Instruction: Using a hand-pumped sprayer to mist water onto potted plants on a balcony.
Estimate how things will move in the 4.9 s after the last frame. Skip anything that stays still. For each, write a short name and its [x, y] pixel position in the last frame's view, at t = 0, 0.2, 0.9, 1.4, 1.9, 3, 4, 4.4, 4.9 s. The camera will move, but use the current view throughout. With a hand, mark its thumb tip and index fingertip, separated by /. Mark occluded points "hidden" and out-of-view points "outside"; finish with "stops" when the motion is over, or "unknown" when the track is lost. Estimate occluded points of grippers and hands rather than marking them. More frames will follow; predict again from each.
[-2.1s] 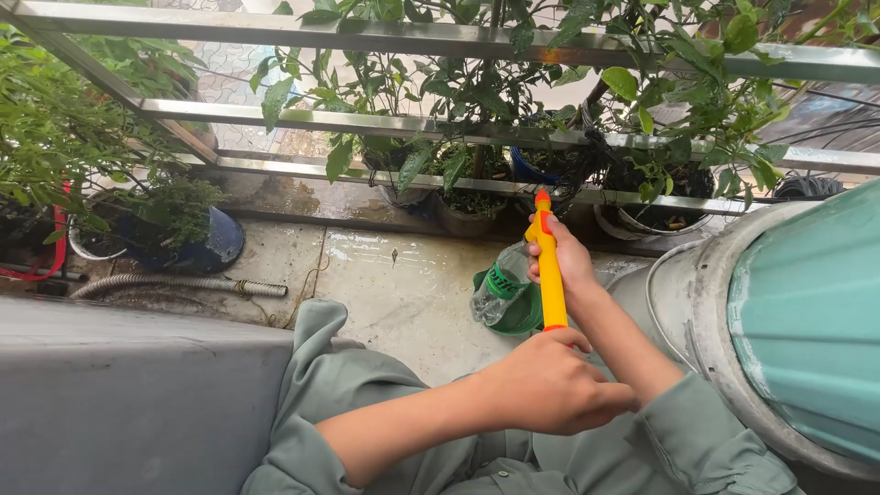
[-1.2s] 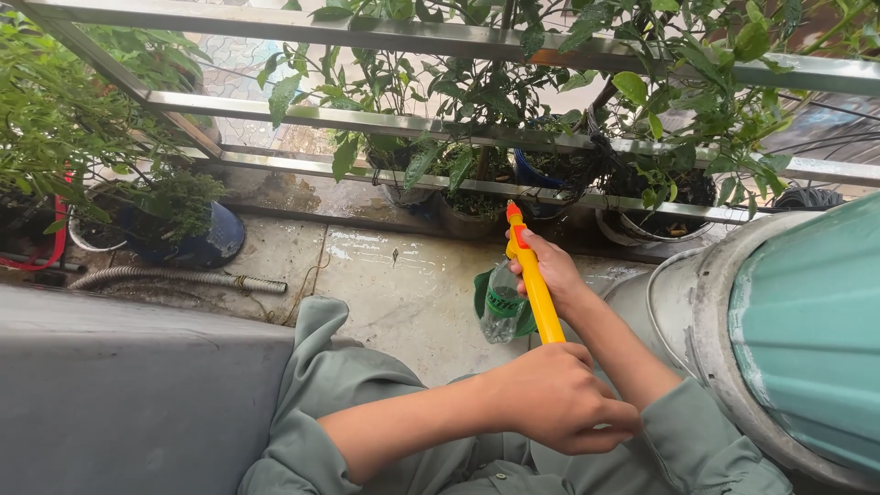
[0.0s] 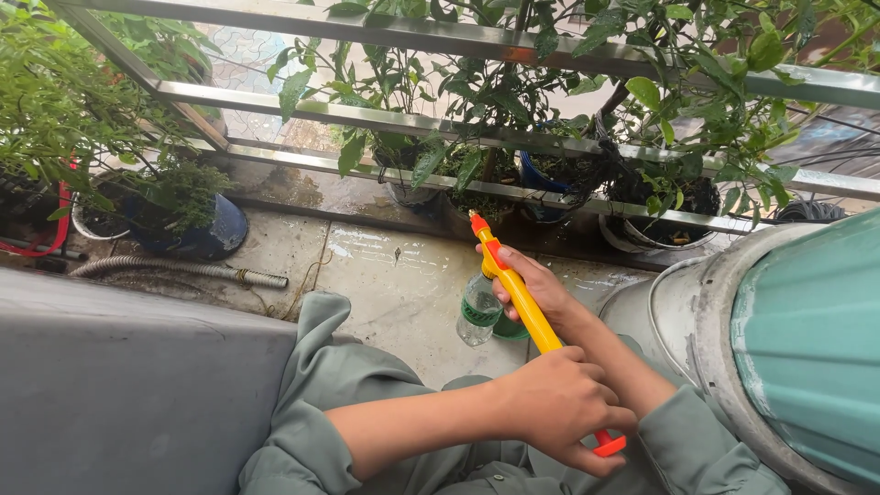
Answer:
yellow and orange pump sprayer with attached plastic bottle: [528, 311] [527, 311] [527, 311] [527, 312] [533, 313] [576, 277] [618, 251] [617, 251] [585, 237]
left hand: [622, 456]/[605, 427] [619, 460]/[606, 429] [615, 463]/[607, 432] [612, 465]/[606, 435] [618, 446]/[591, 422] [621, 391]/[638, 385] [574, 274]/[593, 263] [572, 273]/[594, 263] [527, 236]/[558, 236]
right hand: [502, 251]/[476, 251] [500, 254]/[476, 249] [501, 249]/[477, 250] [499, 253]/[477, 248] [506, 249]/[486, 258] [574, 221]/[557, 222] [654, 225]/[641, 222] [654, 226]/[638, 225] [627, 216]/[608, 223]

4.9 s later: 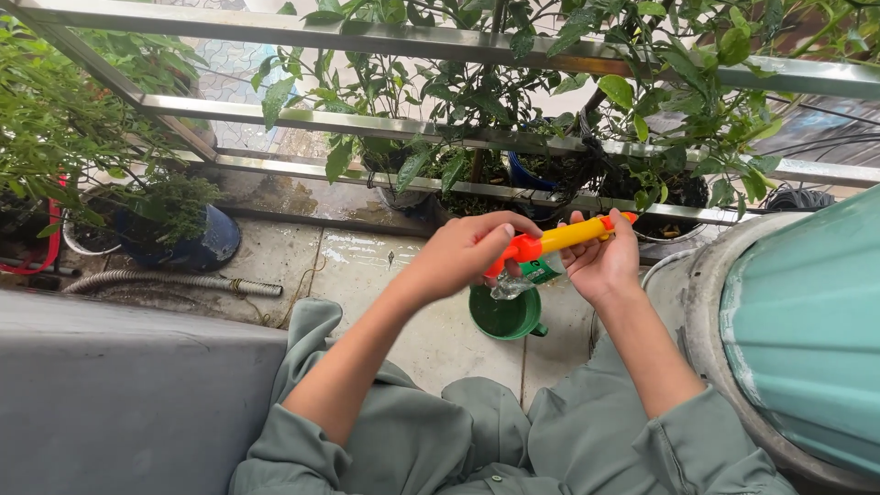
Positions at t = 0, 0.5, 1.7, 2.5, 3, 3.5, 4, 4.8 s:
yellow and orange pump sprayer with attached plastic bottle: [571, 235] [504, 275] [520, 307] [524, 314] [532, 312] [535, 295] [541, 282] [547, 287]
left hand: [508, 236]/[541, 235] [493, 283]/[485, 274] [485, 287]/[480, 282] [478, 283]/[469, 284] [474, 276]/[466, 276] [473, 273]/[466, 269] [460, 266]/[455, 264] [460, 269]/[452, 264]
right hand: [613, 212]/[595, 220] [534, 225]/[533, 223] [508, 239]/[501, 240] [490, 250]/[479, 248] [493, 252]/[493, 251] [505, 296]/[492, 259] [508, 281]/[503, 255] [510, 282]/[514, 263]

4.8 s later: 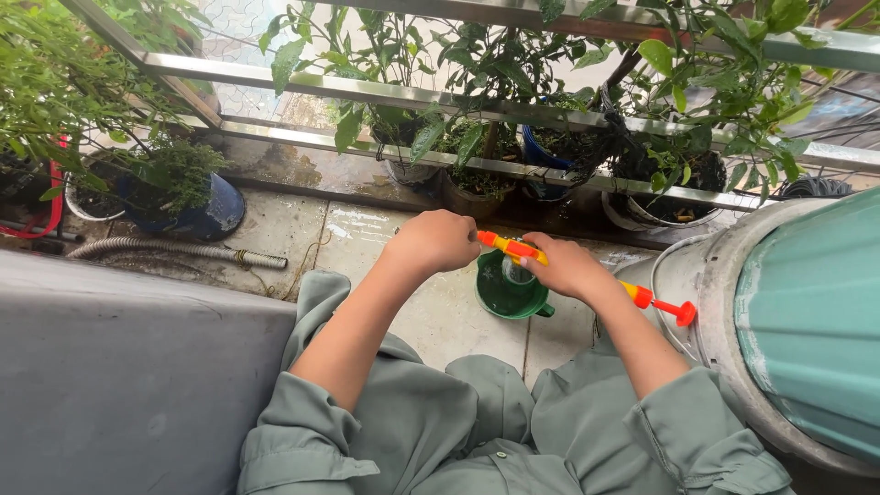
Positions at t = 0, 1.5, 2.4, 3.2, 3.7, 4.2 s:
yellow and orange pump sprayer with attached plastic bottle: [561, 267] [536, 307] [561, 279] [559, 281] [575, 265] [576, 269]
left hand: [474, 245]/[465, 241] [545, 224]/[527, 223] [528, 207]/[515, 216] [541, 214]/[521, 212] [551, 235]/[542, 208] [564, 278]/[578, 234]
right hand: [523, 261]/[527, 242] [531, 229]/[510, 243] [560, 213]/[526, 205] [559, 214]/[524, 203] [576, 209]/[551, 217] [575, 205]/[556, 220]

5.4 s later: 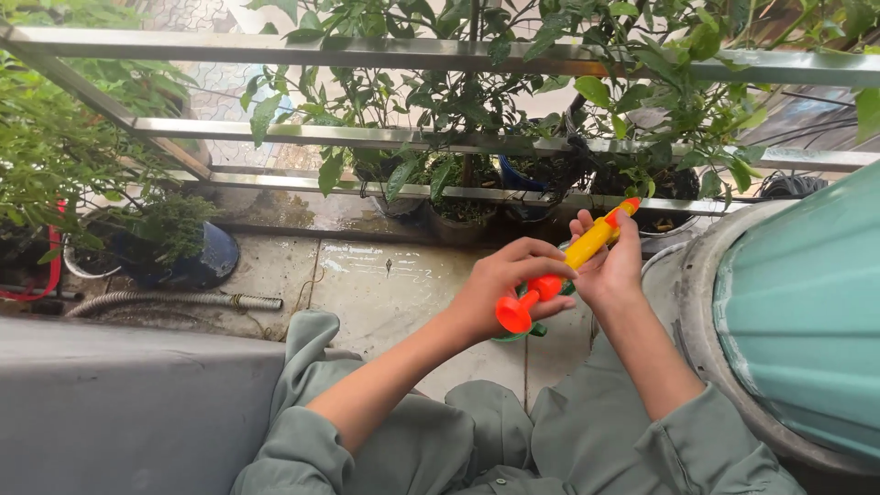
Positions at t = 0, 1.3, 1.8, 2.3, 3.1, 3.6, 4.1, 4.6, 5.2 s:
yellow and orange pump sprayer with attached plastic bottle: [584, 249] [599, 233] [597, 233] [593, 234] [591, 234] [591, 234] [582, 262] [587, 267] [579, 269]
left hand: [571, 303]/[573, 275] [561, 272]/[562, 235] [562, 273]/[563, 236] [561, 271]/[562, 235] [560, 270]/[560, 236] [562, 274]/[562, 241] [584, 385]/[593, 352] [575, 382]/[594, 357] [572, 385]/[597, 352]
right hand: [620, 213]/[600, 220] [652, 202]/[634, 204] [650, 203]/[630, 206] [644, 204]/[626, 206] [643, 203]/[624, 206] [641, 202]/[622, 205] [606, 204]/[583, 195] [612, 205]/[589, 190] [597, 207]/[576, 194]

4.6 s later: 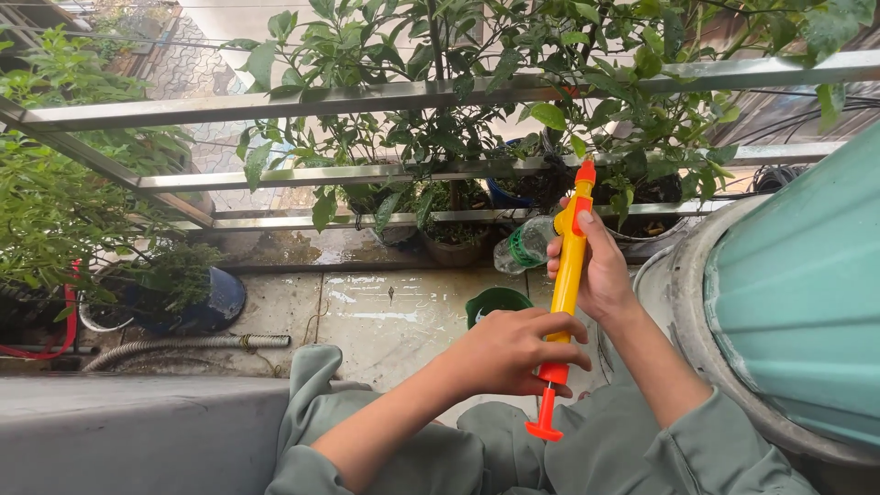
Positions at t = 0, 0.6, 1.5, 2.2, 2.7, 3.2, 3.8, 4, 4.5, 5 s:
yellow and orange pump sprayer with attached plastic bottle: [567, 279] [560, 282] [531, 312] [524, 318] [534, 315] [528, 327] [511, 330] [522, 328] [527, 301] [529, 309]
left hand: [565, 394]/[580, 367] [564, 397]/[584, 362] [579, 385]/[589, 358] [578, 375]/[608, 363] [542, 311]/[556, 288] [518, 282]/[531, 265] [548, 329]/[552, 319] [563, 354]/[562, 345] [563, 353]/[572, 344] [495, 246]/[489, 254]
right hand: [585, 217]/[563, 205] [572, 221]/[552, 210] [503, 257]/[496, 273] [480, 270]/[467, 276] [488, 278]/[474, 272] [492, 300]/[480, 286] [486, 302]/[476, 278] [478, 297]/[469, 276] [512, 247]/[511, 247] [508, 238]/[491, 239]

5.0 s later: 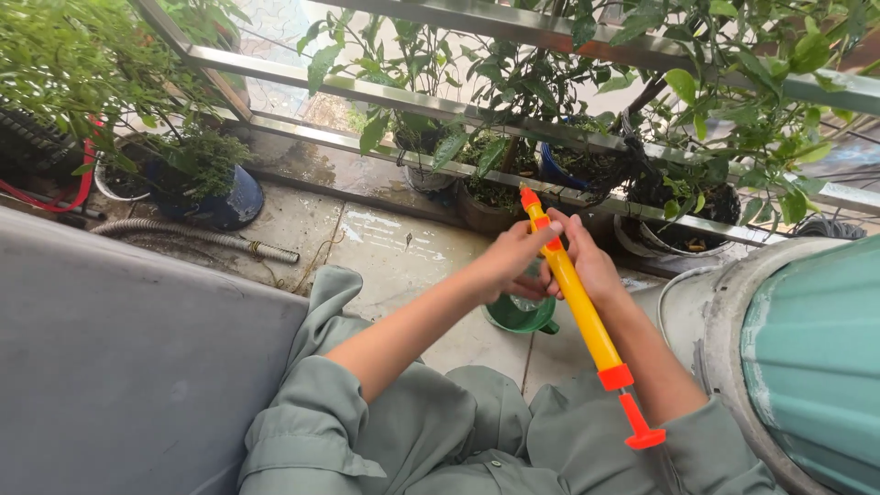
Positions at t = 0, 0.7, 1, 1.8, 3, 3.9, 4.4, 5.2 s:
yellow and orange pump sprayer with attached plastic bottle: [573, 293] [425, 217] [363, 201] [450, 237] [423, 218] [419, 205] [428, 211] [495, 260]
left hand: [564, 221]/[544, 228] [355, 151]/[366, 161] [284, 149]/[304, 155] [389, 187]/[392, 192] [352, 159]/[363, 167] [354, 154]/[365, 162] [365, 165]/[364, 172] [484, 202]/[465, 193]
right hand: [575, 216]/[549, 213] [515, 271]/[496, 238] [530, 267]/[504, 246] [556, 259]/[519, 247] [574, 270]/[529, 264] [563, 244]/[547, 230] [638, 243]/[586, 236] [567, 250]/[520, 253]

